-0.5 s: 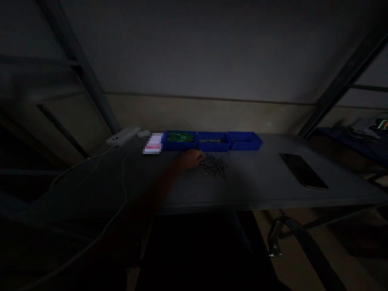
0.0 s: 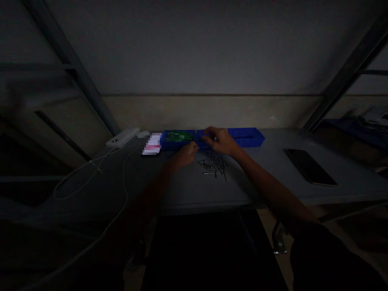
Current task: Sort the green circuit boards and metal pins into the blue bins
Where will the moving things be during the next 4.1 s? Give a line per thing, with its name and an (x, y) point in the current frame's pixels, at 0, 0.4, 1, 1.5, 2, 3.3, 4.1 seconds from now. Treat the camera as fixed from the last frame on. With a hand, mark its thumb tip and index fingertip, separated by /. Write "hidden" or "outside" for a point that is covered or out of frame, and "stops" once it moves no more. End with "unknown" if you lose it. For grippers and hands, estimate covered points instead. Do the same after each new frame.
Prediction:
metal pin: (198, 147) (201, 146) (202, 145) (228, 133) (241, 135) (242, 132) hidden
left hand: (198, 148)/(198, 151) (196, 142)/(195, 147) (198, 141)/(197, 149) (203, 157)/(201, 161) (201, 160)/(201, 161) (202, 160)/(202, 160) (199, 144)/(202, 146)
right hand: (203, 140)/(202, 135) (206, 148)/(205, 149) (206, 146)/(206, 151) (228, 132)/(226, 139) (237, 133)/(239, 135) (243, 131)/(242, 136) (206, 149)/(205, 149)

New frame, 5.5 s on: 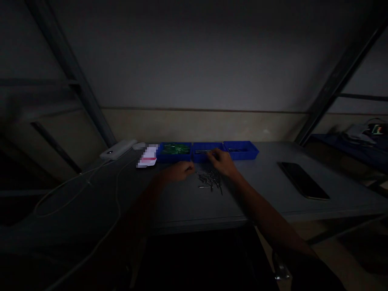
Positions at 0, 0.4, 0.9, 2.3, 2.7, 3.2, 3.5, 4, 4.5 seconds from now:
metal pin: (195, 170) (197, 162) (199, 160) hidden hidden hidden hidden hidden hidden
metal pin: hidden hidden hidden (200, 163) (200, 158) (202, 160) (232, 148) hidden hidden
left hand: (194, 171)/(193, 174) (193, 160)/(194, 161) (197, 160)/(196, 162) (196, 162)/(198, 166) (196, 159)/(199, 158) (200, 161)/(201, 164) (200, 171)/(201, 171) (199, 165)/(201, 168) (199, 159)/(200, 160)
right hand: (207, 154)/(208, 156) (200, 165)/(199, 164) (201, 159)/(202, 163) (203, 164)/(203, 164) (204, 162)/(203, 161) (204, 158)/(206, 165) (234, 143)/(234, 148) (219, 148)/(221, 148) (204, 159)/(207, 167)

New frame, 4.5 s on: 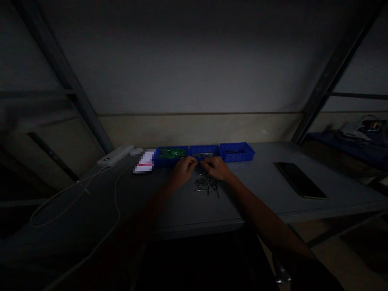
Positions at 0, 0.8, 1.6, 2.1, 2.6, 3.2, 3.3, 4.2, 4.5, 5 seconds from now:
metal pin: (199, 162) (226, 149) hidden hidden hidden hidden hidden hidden hidden hidden
metal pin: hidden (203, 173) (200, 165) (198, 164) (235, 150) hidden hidden hidden hidden hidden
metal pin: hidden hidden hidden hidden hidden (200, 165) (200, 164) (230, 149) hidden hidden
left hand: (196, 163)/(197, 164) (201, 175)/(201, 174) (197, 165)/(199, 167) (194, 162)/(195, 168) (199, 172)/(200, 172) (196, 165)/(197, 171) (197, 164)/(198, 167) (200, 172)/(204, 171) (200, 169)/(202, 172) (198, 165)/(197, 163)
right hand: (201, 163)/(204, 170) (226, 146)/(226, 157) (202, 165)/(201, 167) (198, 165)/(202, 171) (239, 145)/(236, 152) (203, 166)/(203, 169) (203, 163)/(206, 169) (231, 144)/(229, 152) (217, 150)/(217, 153) (202, 169)/(201, 170)

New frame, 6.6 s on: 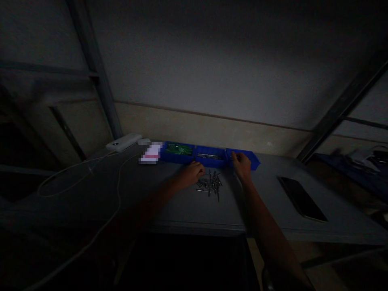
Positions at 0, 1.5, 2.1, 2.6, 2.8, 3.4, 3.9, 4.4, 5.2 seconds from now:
metal pin: hidden (208, 170) (207, 166) (214, 160) (238, 156) hidden hidden hidden hidden
metal pin: hidden hidden hidden hidden hidden (206, 166) (207, 164) (235, 156) hidden
left hand: (204, 173)/(204, 175) (206, 170)/(207, 172) (204, 166)/(205, 167) (206, 170)/(205, 175) (205, 180)/(208, 179) (202, 165)/(203, 168) (204, 164)/(204, 169) (212, 184)/(211, 182) (212, 189)/(214, 191)
right hand: (233, 152)/(232, 157) (217, 160)/(216, 162) (210, 163)/(210, 170) (216, 159)/(217, 166) (240, 152)/(237, 159) (209, 167)/(208, 168) (210, 163)/(211, 168) (236, 152)/(233, 162) (224, 154)/(225, 159)

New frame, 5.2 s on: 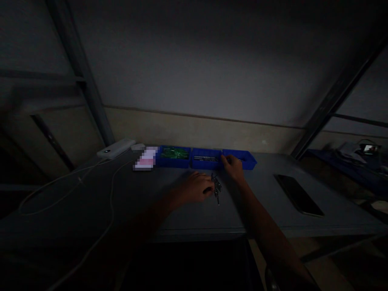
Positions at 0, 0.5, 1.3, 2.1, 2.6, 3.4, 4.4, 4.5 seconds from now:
metal pin: hidden hidden (200, 171) (202, 167) (201, 168) (231, 156) hidden hidden
left hand: (211, 192)/(213, 194) (207, 197)/(206, 195) (200, 174)/(200, 175) (199, 166)/(199, 166) (200, 164)/(197, 173) (194, 188)/(194, 185) (194, 164)/(191, 172) (194, 164)/(190, 173)
right hand: (221, 156)/(222, 161) (219, 156)/(219, 161) (211, 163)/(211, 165) (205, 168)/(205, 170) (203, 169)/(204, 171) (233, 152)/(231, 160) (202, 168)/(204, 175) (201, 169)/(202, 171)

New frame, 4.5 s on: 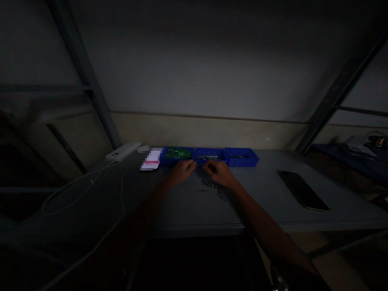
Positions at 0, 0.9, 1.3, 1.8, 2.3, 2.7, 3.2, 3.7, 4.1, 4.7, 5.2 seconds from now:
metal pin: (200, 166) (215, 159) (238, 151) hidden hidden hidden hidden hidden hidden hidden hidden
metal pin: (202, 191) (202, 191) (202, 180) (203, 168) (202, 163) (216, 157) hidden hidden hidden hidden hidden
metal pin: hidden hidden hidden hidden hidden hidden hidden (203, 169) (205, 166) (228, 153) hidden
left hand: (197, 162)/(194, 171) (206, 181)/(202, 184) (206, 191)/(203, 192) (200, 168)/(202, 170) (199, 163)/(199, 165) (203, 174)/(200, 178) (207, 190)/(207, 188) (199, 168)/(200, 170) (202, 168)/(202, 167) (210, 179)/(212, 175) (215, 189)/(216, 189)
right hand: (204, 167)/(205, 169) (216, 156)/(220, 167) (240, 148)/(237, 154) (205, 170)/(204, 171) (205, 163)/(207, 170) (218, 155)/(218, 164) (222, 154)/(225, 156) (207, 171)/(206, 171) (207, 165)/(209, 173) (230, 151)/(229, 160) (221, 154)/(224, 152)

